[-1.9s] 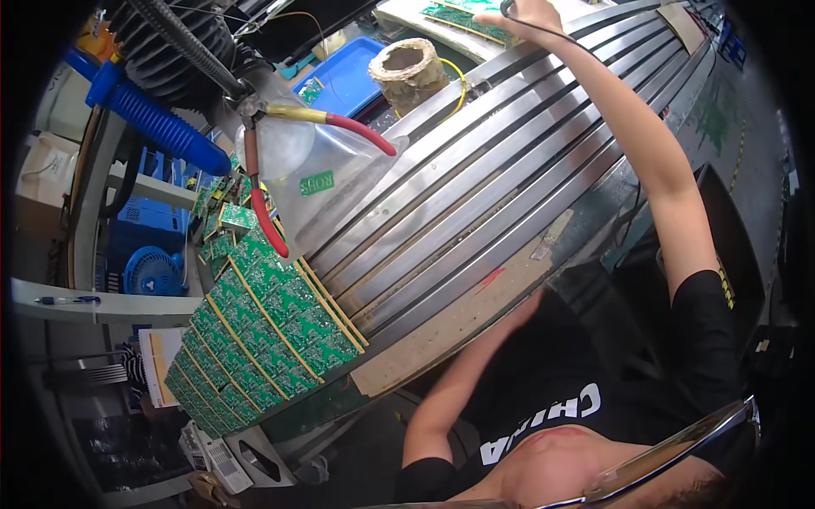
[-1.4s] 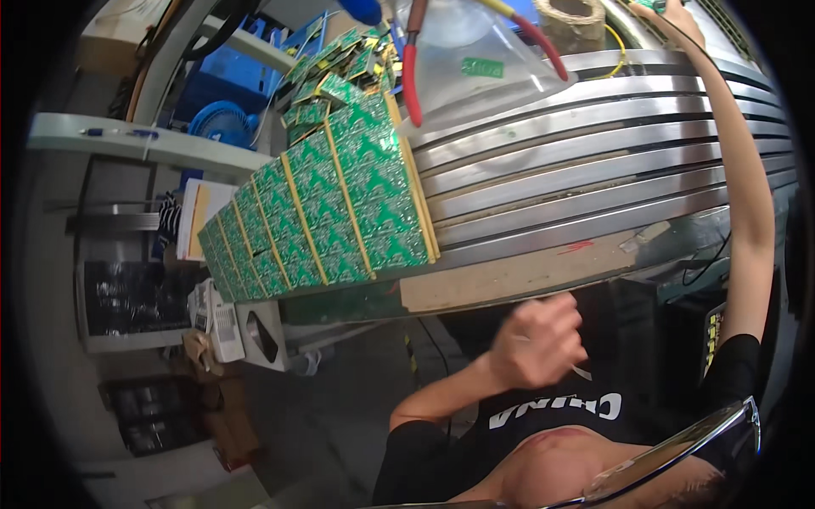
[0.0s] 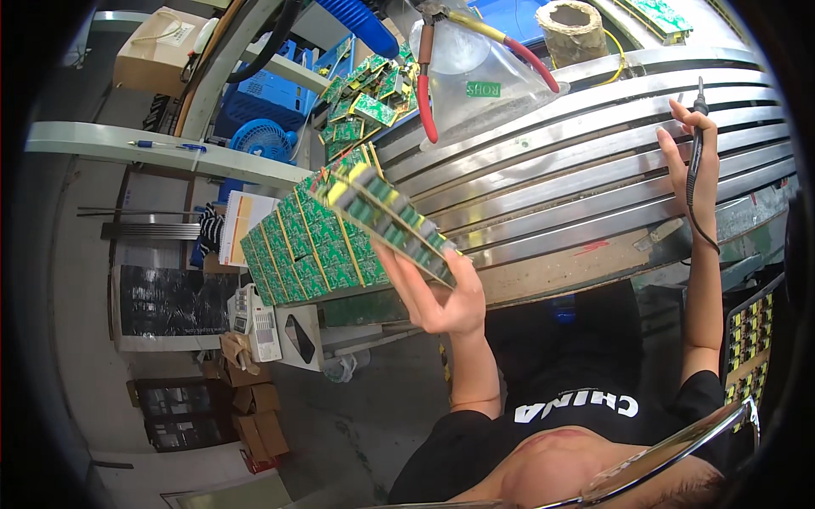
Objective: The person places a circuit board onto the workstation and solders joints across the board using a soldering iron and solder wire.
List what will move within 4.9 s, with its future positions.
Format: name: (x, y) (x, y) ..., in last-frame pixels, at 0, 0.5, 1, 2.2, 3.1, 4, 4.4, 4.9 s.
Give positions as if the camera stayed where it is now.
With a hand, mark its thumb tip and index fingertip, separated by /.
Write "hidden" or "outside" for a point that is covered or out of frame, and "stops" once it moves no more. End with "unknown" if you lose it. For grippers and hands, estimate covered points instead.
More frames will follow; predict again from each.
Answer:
green circuit board panel with yellow edges: (386, 219) (543, 241) (537, 208) (525, 206) (522, 194) (518, 189) stops
black soldering iron: (699, 127) (674, 198) (664, 194) (671, 206) (678, 213) (661, 219) (680, 79) (667, 139)
thin silver solder wire: hidden (490, 311) hidden (510, 249) (506, 221) (548, 201) (560, 245) (562, 239)
left hand: (443, 247)/(398, 236) (545, 290)/(561, 285) (555, 252)/(572, 236) (547, 254)/(534, 244) (519, 232)/(487, 212) (542, 213)/(542, 205) (547, 255)/(545, 252) (554, 251)/(554, 244)
right hand: (663, 130)/(681, 116) (666, 284)/(679, 231) (626, 207)/(648, 197) (637, 238)/(663, 234) (689, 236)/(684, 201) (671, 248)/(668, 212) (693, 83)/(670, 39) (668, 145)/(666, 120)

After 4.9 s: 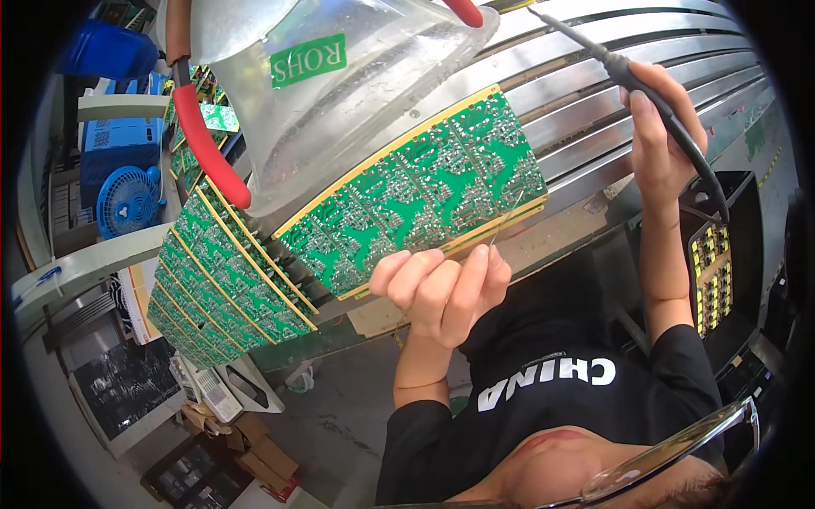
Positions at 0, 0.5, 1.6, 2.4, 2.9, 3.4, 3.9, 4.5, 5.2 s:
black soldering iron: (630, 79) (636, 89) (638, 220) (610, 226) (609, 224) (632, 216) (645, 163) (649, 168) (631, 212)
thin silver solder wire: (497, 235) (497, 233) (497, 225) (494, 212) (479, 247) (504, 211) (512, 203) (498, 211) (518, 202)
left hand: (488, 252)/(489, 250) (475, 252)/(480, 251) (487, 239)/(490, 238) (486, 223)/(487, 221) (459, 257)/(458, 258) (495, 226)/(496, 221) (502, 219)/(503, 214) (489, 226)/(489, 223) (506, 221)/(510, 215)
right hand: (633, 87)/(626, 52) (654, 109)/(634, 70) (651, 245)/(642, 200) (612, 251)/(603, 243) (617, 252)/(602, 243) (647, 252)/(635, 208) (668, 184)/(630, 152) (674, 202)/(638, 159) (644, 240)/(629, 208)

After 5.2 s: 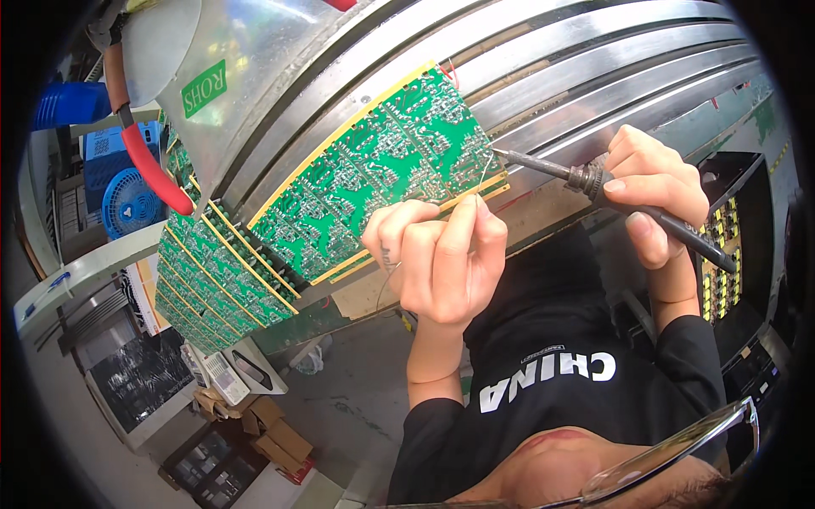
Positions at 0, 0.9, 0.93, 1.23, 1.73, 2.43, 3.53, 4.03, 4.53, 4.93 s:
black soldering iron: (609, 191) (567, 22) (567, 23) (618, 52) (633, 170) (620, 129) (617, 207) (611, 215) (591, 225) (612, 215)
thin silver solder wire: (481, 182) (427, 226) (429, 227) (452, 210) (446, 214) (467, 206) (456, 214) (450, 222) (451, 222) (463, 213)
left hand: (470, 202)/(470, 197) (427, 231)/(416, 224) (430, 231)/(419, 227) (440, 223)/(436, 222) (436, 231)/(432, 231) (460, 220)/(454, 221) (447, 229)/(442, 232) (444, 235)/(438, 237) (443, 238)/(437, 239) (453, 229)/(448, 231)
right hand: (625, 224)/(606, 186) outside outside (625, 72)/(602, 21) (662, 208)/(640, 154) (643, 165)/(625, 115) (650, 247)/(624, 196) (641, 258)/(617, 208) (616, 263)/(595, 219) (639, 251)/(618, 206)

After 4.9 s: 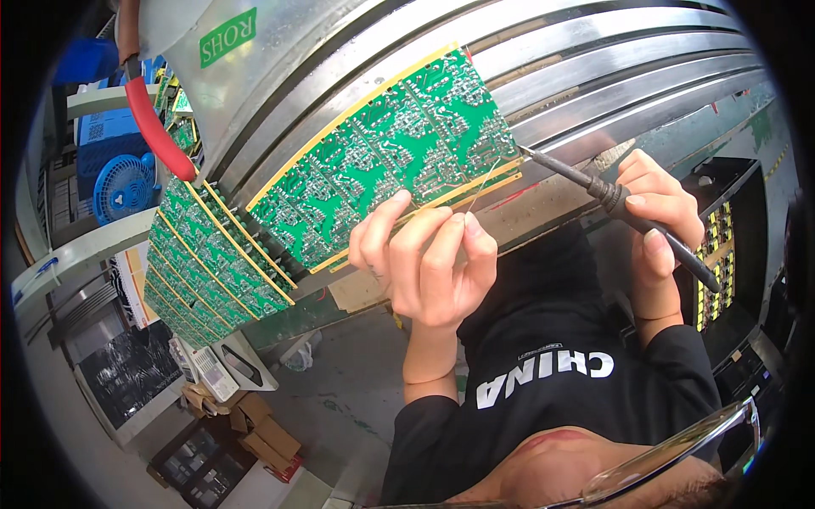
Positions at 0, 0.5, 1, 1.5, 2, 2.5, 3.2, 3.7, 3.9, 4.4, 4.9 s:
black soldering iron: (621, 206) (624, 184) (621, 172) (560, 180) (555, 183) (589, 188) (546, 195) (550, 201) (618, 153) (628, 6) (570, 229)
thin silver solder wire: (474, 200) (451, 162) (400, 159) (401, 176) (417, 174) (399, 179) (423, 164) (407, 167) (404, 175) (385, 209) (425, 226)
left hand: (463, 216)/(459, 218) (440, 183)/(432, 179) (395, 181)/(389, 179) (390, 198)/(387, 197) (404, 195)/(401, 195) (390, 198)/(386, 197) (414, 186)/(410, 182) (402, 188)/(396, 184) (400, 196)/(390, 191) (384, 226)/(375, 223) (416, 242)/(412, 243)
right hand: (647, 241)/(628, 197) (652, 226)/(630, 176) (655, 214)/(627, 155) (590, 219)/(563, 168) (574, 224)/(555, 177) (607, 261)/(591, 186) (558, 235)/(542, 191) (557, 237)/(544, 193) (644, 210)/(633, 149) outside (585, 263)/(569, 218)

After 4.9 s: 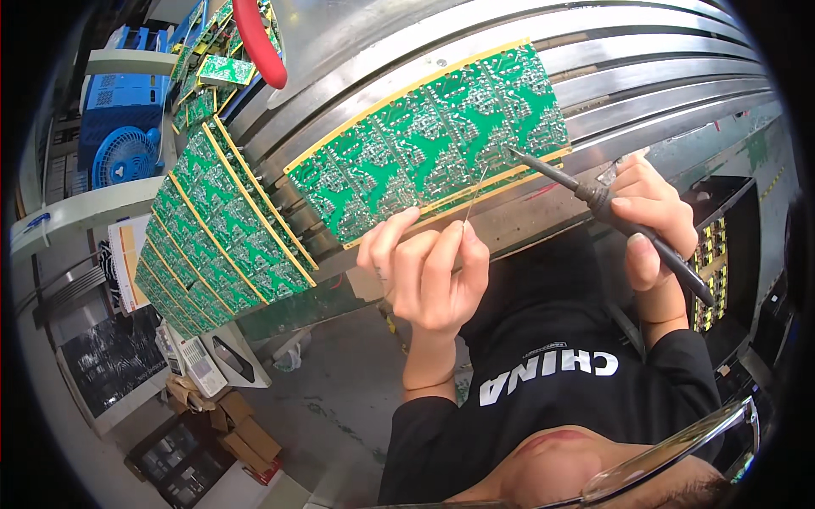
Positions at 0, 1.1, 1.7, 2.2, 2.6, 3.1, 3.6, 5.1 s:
black soldering iron: (611, 213) (593, 209) (603, 219) (610, 212) (593, 233) (592, 226) (560, 254) (571, 202)
thin silver solder wire: (470, 207) (477, 184) (455, 203) (500, 193) (499, 186) (498, 178) (476, 187) (456, 198)
left hand: (458, 224)/(458, 222) (469, 203)/(466, 197) (447, 219)/(443, 215) (489, 212)/(488, 208) (490, 206)/(486, 202) (490, 198)/(489, 191) (464, 200)/(466, 192) (447, 215)/(440, 215)
right hand: (623, 243)/(611, 202) (599, 235)/(584, 214) (612, 242)/(602, 222) (623, 240)/(612, 206) (593, 258)/(588, 234) (591, 257)/(586, 230) (559, 283)/(548, 250) (597, 230)/(572, 194)

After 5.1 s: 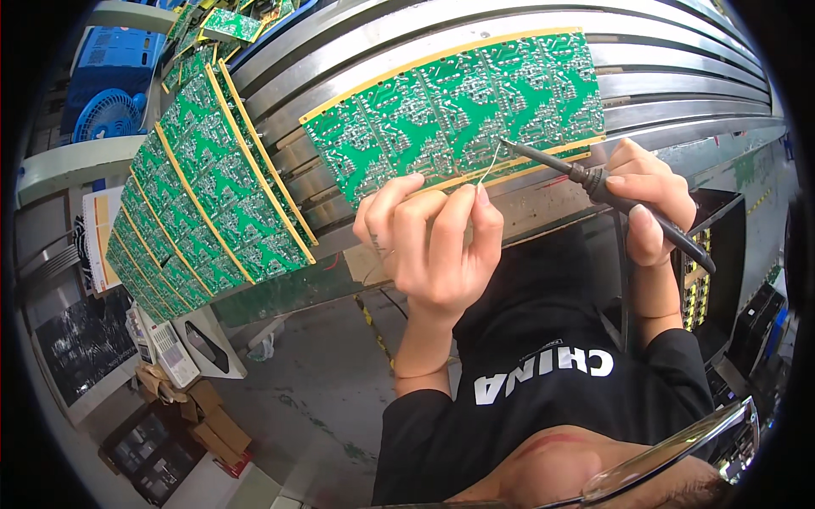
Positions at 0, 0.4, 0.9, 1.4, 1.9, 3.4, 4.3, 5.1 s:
green circuit board panel with yellow edges: (458, 115) (458, 115) (458, 115) (458, 115) (458, 115) (532, 94) stops
black soldering iron: (605, 188) (606, 190) (607, 190) (602, 197) (601, 171) (638, 165) (607, 159) (624, 162)
thin silver solder wire: (485, 174) (486, 173) (490, 165) (474, 168) (458, 132) (488, 166) (476, 118) (496, 117)
left hand: (473, 192)/(469, 189) (473, 192)/(472, 188) (476, 181)/(475, 178) (456, 194)/(459, 173) (444, 150)/(444, 144) (471, 169)/(467, 166) (463, 141)/(468, 129) (476, 137)/(480, 124)
right hand: (629, 217)/(606, 181) (629, 217)/(607, 183) (624, 222)/(606, 185) (617, 235)/(601, 196) (613, 209)/(601, 162) (654, 206)/(648, 160) (619, 191)/(603, 154) (641, 201)/(625, 158)

